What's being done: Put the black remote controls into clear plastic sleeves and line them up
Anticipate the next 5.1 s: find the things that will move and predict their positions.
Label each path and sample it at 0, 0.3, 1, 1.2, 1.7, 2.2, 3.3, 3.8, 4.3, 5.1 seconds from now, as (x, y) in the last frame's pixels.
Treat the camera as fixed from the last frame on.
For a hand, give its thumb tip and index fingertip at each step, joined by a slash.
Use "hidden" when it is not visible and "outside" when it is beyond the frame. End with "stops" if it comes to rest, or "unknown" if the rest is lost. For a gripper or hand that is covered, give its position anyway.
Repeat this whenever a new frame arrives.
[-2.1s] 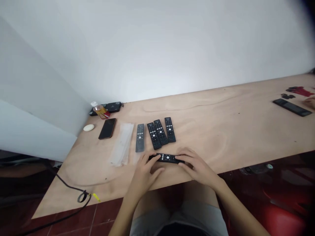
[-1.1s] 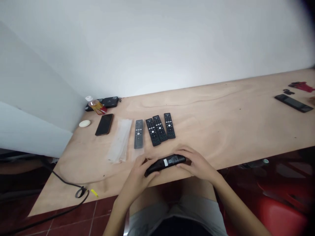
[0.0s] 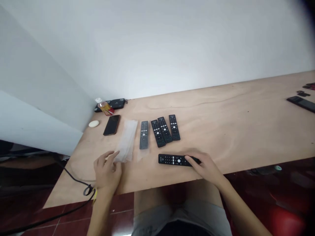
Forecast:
black remote control: (178, 160) (177, 159) (182, 165) (179, 165) (172, 165) (170, 168) (151, 144) (149, 135) stops
black remote control: (158, 133) (158, 133) (158, 133) (158, 133) (158, 133) (158, 133) (158, 133) (161, 144) (174, 164) (172, 165)
clear plastic sleeve: (127, 140) (128, 144) (146, 164) (148, 168) (154, 169) (174, 167) (151, 149) (150, 138) stops
left hand: (116, 160)/(120, 153) (130, 162)/(132, 159) (162, 173)/(169, 166) (167, 174)/(170, 159) (165, 172)/(166, 155) (172, 174)/(175, 162) (143, 153)/(146, 148) (143, 151)/(145, 147) (166, 176)/(166, 162) (165, 170)/(166, 160)
right hand: (187, 157)/(181, 155) (184, 164)/(179, 152) (191, 171)/(186, 160) (187, 170)/(181, 160) (194, 162)/(187, 149) (198, 163)/(193, 156) (152, 159)/(145, 151) (163, 160)/(161, 152) (188, 170)/(179, 168) (183, 170)/(178, 159)

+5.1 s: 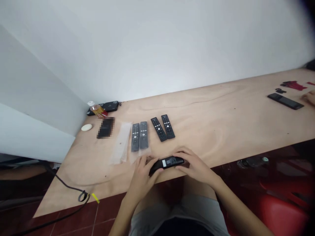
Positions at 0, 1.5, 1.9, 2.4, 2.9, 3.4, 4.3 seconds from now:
black remote control: (166, 163) (175, 166) (175, 164) (170, 161) (154, 169) (162, 167) (155, 144)
clear plastic sleeve: (122, 142) (132, 156) (137, 160) (146, 167) (157, 168) (167, 165) (156, 149)
left hand: (159, 168)/(160, 159) (148, 166)/(149, 162) (156, 171)/(163, 163) (167, 169)/(167, 153) (174, 163)/(176, 147) (173, 169)/(175, 154) (148, 154)/(151, 152)
right hand: (176, 166)/(171, 156) (181, 172)/(174, 160) (180, 170)/(174, 159) (175, 167)/(170, 151) (176, 161)/(172, 147) (190, 160)/(185, 152) (160, 159)/(151, 151)

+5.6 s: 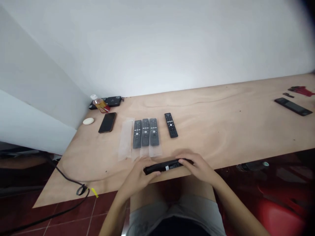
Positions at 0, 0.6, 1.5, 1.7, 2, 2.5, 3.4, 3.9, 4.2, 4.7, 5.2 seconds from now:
black remote control: (168, 165) (167, 164) (172, 162) (175, 159) (175, 159) (175, 162) (170, 159) (162, 166) (177, 162) (172, 157) (160, 130)
clear plastic sleeve: (126, 138) (126, 138) (126, 138) (126, 138) (126, 143) (138, 158) (151, 164) (166, 164) (180, 161) (173, 164) (161, 135)
left hand: (162, 171)/(161, 169) (156, 170)/(158, 158) (140, 162)/(145, 154) (125, 160)/(127, 155) (132, 162)/(133, 159) (154, 168)/(158, 162) (166, 169)/(166, 149) (176, 167)/(179, 151) (174, 170)/(177, 158) (156, 153)/(158, 147) (155, 153)/(157, 148)
right hand: (179, 161)/(174, 160) (178, 167)/(173, 156) (179, 165)/(174, 156) (183, 155)/(177, 150) (182, 164)/(176, 152) (182, 167)/(177, 157) (185, 160)/(182, 145) (184, 159)/(180, 146) (200, 159)/(193, 152) (178, 169)/(167, 158) (168, 136)/(166, 128)

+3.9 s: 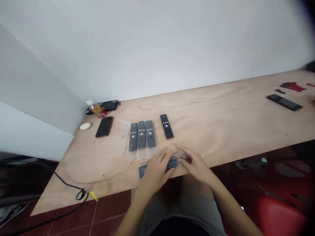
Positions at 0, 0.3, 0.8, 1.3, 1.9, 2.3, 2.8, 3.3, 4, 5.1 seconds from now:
black remote control: (158, 167) (173, 162) (167, 157) (156, 132) stops
black remote control: (167, 126) (167, 126) (167, 126) (166, 127) (174, 165) (162, 166) (162, 163) (162, 164) (171, 162) (173, 165)
clear plastic sleeve: (162, 165) (176, 161) (169, 164) (157, 136) stops
clear plastic sleeve: (121, 139) (121, 139) (121, 139) (121, 139) (121, 139) (121, 139) (121, 139) (121, 139) (119, 148) (134, 162)
left hand: (172, 168)/(174, 151) (170, 170)/(173, 159) (152, 155)/(154, 149) (151, 154)/(153, 149) (161, 173)/(162, 160) (154, 169)/(156, 163) (149, 169)/(151, 159) (154, 168)/(156, 159) (123, 168)/(125, 167) (149, 173)/(158, 166)
right hand: (179, 159)/(175, 146) (195, 158)/(188, 151) (174, 169)/(163, 158) (163, 137)/(162, 129) (182, 170)/(174, 162) (169, 165)/(164, 160) (170, 168)/(164, 158) (170, 166)/(162, 158) (176, 168)/(170, 157) (176, 171)/(171, 160)

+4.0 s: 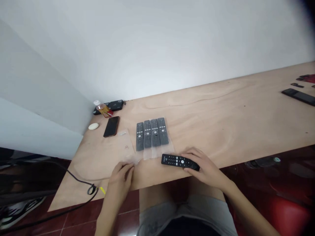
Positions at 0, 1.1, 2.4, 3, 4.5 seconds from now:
black remote control: (180, 162) (183, 165) (190, 162) (188, 162) (180, 155)
clear plastic sleeve: (127, 147) (143, 161) (140, 164) (140, 163) (140, 160)
left hand: (131, 167)/(134, 166) (158, 172)/(167, 166) (158, 173)/(158, 177) (154, 169)/(157, 165) (150, 166)/(156, 164)
right hand: (185, 168)/(179, 156) (186, 171)/(180, 160) (194, 168)/(189, 157) (192, 169)/(186, 158) (168, 178)/(160, 176)

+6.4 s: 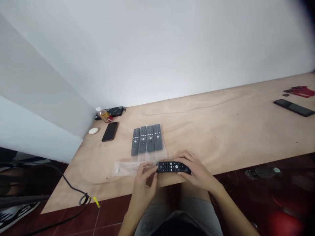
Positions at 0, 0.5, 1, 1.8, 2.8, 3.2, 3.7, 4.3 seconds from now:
black remote control: (174, 167) (174, 169) (171, 170) (154, 172) (171, 143) (164, 135) stops
clear plastic sleeve: (135, 168) (139, 170) (142, 179) (158, 170) (174, 148) (165, 140) stops
left hand: (155, 173)/(160, 168) (157, 176)/(159, 165) (171, 177)/(171, 162) (172, 172)/(174, 155) (146, 157)/(149, 147) (146, 158)/(149, 148) (147, 156)/(150, 148) (131, 151)/(134, 154)
right hand: (178, 173)/(173, 162) (178, 175)/(172, 165) (174, 176)/(166, 164) (177, 165)/(174, 151) (175, 151)/(170, 143) (164, 142)/(162, 136) (167, 158)/(163, 149) (175, 157)/(166, 153)

